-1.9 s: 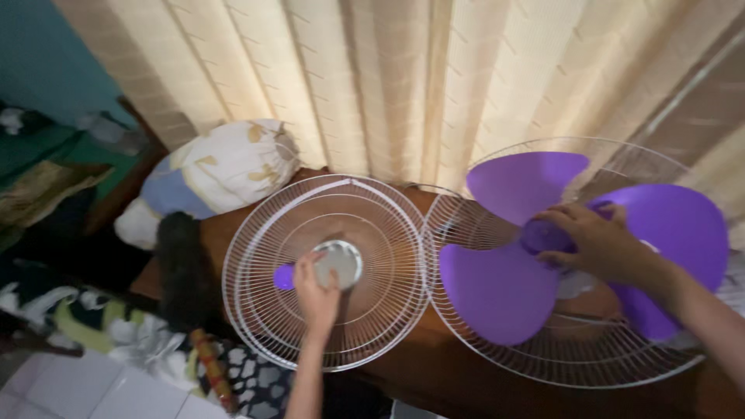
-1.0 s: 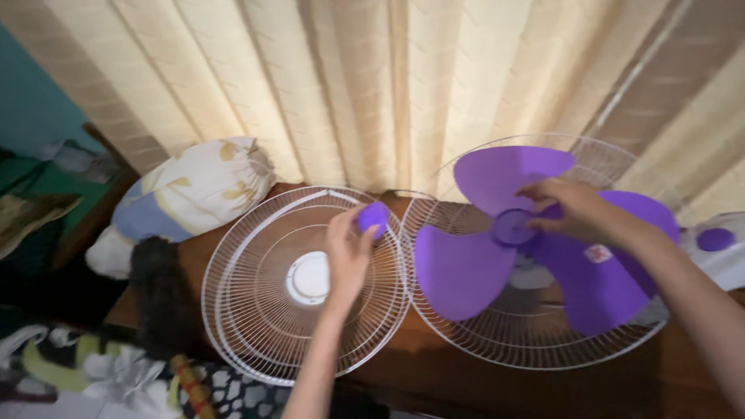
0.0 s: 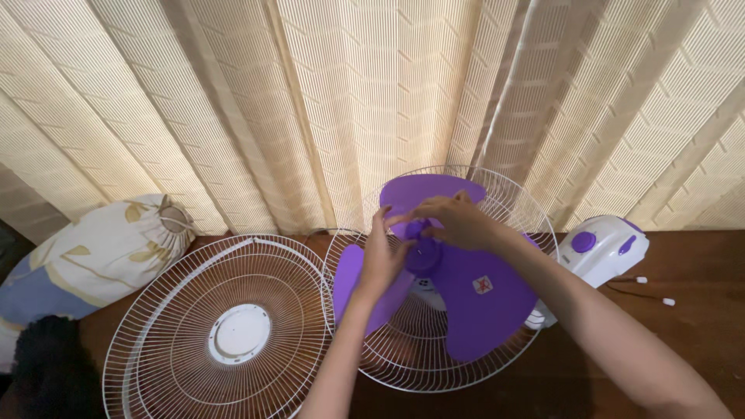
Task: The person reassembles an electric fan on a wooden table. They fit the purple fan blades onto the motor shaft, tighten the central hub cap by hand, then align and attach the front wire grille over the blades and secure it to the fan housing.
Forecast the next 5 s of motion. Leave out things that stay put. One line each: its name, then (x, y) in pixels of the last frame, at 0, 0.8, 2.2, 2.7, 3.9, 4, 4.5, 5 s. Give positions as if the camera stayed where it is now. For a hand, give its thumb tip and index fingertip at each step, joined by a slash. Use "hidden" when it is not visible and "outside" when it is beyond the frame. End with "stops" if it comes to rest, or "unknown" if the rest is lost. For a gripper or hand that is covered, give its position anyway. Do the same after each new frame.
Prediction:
purple hub cap: (417, 230) (414, 249) stops
left hand: (414, 239)/(390, 205) (427, 272)/(403, 241) (437, 266)/(402, 253) stops
right hand: (425, 237)/(407, 220) (426, 252)/(411, 236) (413, 250)/(414, 219) (427, 260)/(409, 240) (407, 265)/(423, 233) (406, 264)/(429, 228) (422, 261)/(406, 246) (408, 260)/(418, 222)

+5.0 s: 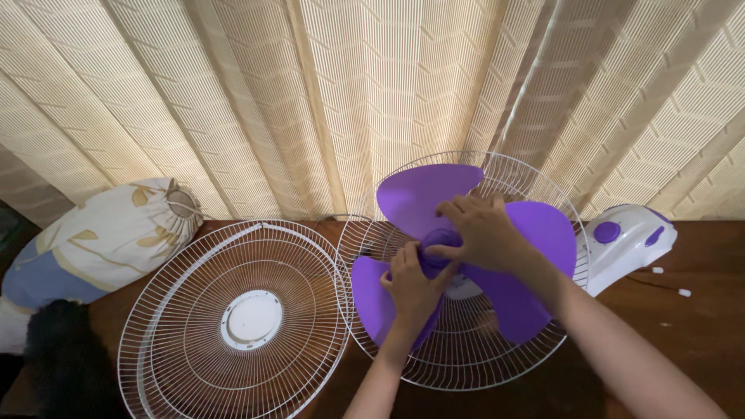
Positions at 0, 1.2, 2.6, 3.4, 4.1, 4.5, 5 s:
left hand: (459, 262)/(420, 245) (459, 264)/(421, 247) (460, 265)/(424, 248) (455, 266)/(430, 241) stops
right hand: (432, 254)/(442, 215) (452, 255)/(425, 241) (432, 251)/(451, 216) (451, 259)/(447, 216) (440, 264)/(443, 221) (455, 251)/(435, 234) (455, 254)/(432, 237)

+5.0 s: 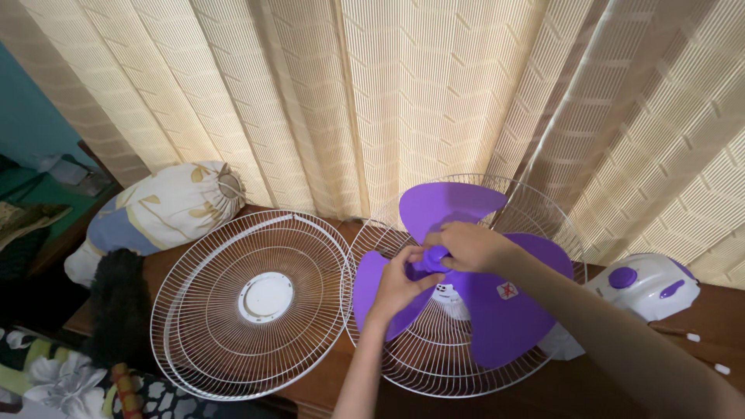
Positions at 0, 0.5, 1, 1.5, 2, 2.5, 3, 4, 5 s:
right hand: (444, 267)/(427, 247) (439, 270)/(424, 243) (433, 255)/(435, 227) (452, 266)/(430, 251) (436, 252)/(434, 229) (459, 263)/(423, 259) (434, 259)/(434, 232) (438, 260)/(436, 237) (435, 266)/(434, 241)

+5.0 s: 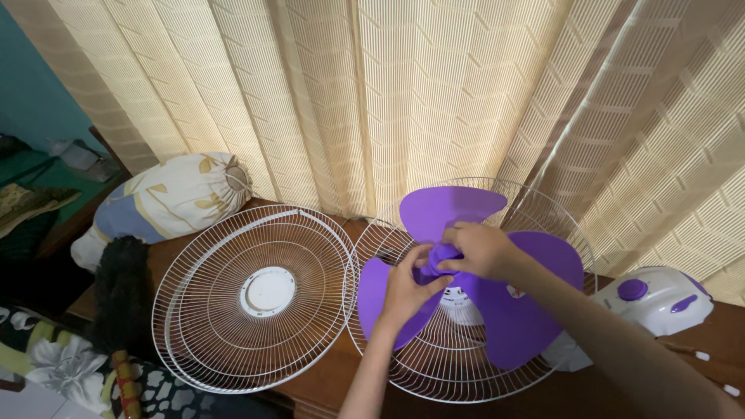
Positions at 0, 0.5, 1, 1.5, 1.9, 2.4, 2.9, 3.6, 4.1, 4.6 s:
left hand: (451, 282)/(435, 247) (454, 290)/(433, 248) (454, 294)/(434, 253) (454, 292)/(435, 250) (454, 292)/(435, 252) (454, 293)/(437, 253) (455, 292)/(435, 252) (455, 292)/(434, 251) (456, 293)/(438, 249) (453, 291)/(428, 263)
right hand: (441, 269)/(442, 244) (447, 269)/(427, 248) (456, 275)/(434, 260) (441, 275)/(443, 248) (459, 284)/(424, 263) (448, 272)/(436, 254) (442, 261)/(444, 244) (439, 259)/(437, 233) (451, 266)/(434, 231) (449, 279)/(447, 238)

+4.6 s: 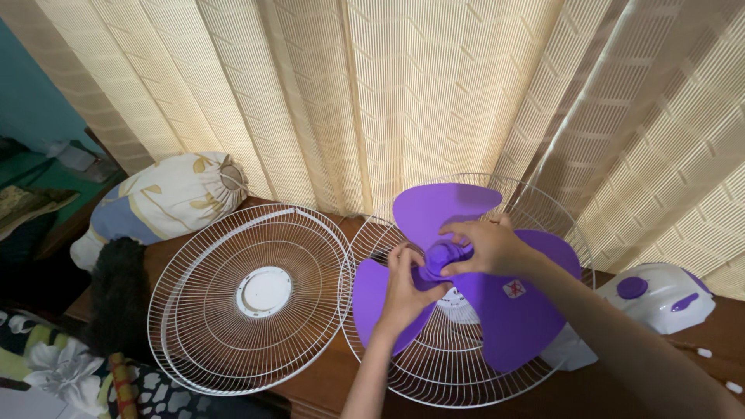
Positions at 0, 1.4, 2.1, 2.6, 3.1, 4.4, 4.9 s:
left hand: (450, 288)/(424, 261) (449, 289)/(421, 244) (448, 291)/(422, 249) stops
right hand: (445, 276)/(443, 235) (443, 273)/(431, 254) (446, 270)/(426, 261) (436, 277)/(447, 254) (438, 258)/(432, 235) (444, 248)/(430, 223) (439, 277)/(426, 261)

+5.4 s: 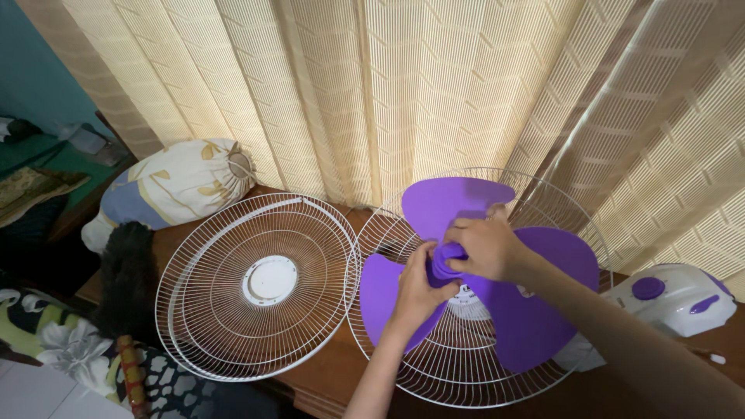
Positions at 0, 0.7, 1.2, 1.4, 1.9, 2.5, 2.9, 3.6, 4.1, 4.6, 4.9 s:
right hand: (450, 264)/(449, 246) (453, 270)/(440, 253) (444, 268)/(453, 248) (452, 269)/(431, 256) (444, 267)/(451, 240) (452, 264)/(461, 241) (453, 248)/(441, 226) (454, 263)/(441, 229) (457, 270)/(450, 245) (450, 270)/(461, 242) (454, 269)/(451, 246)

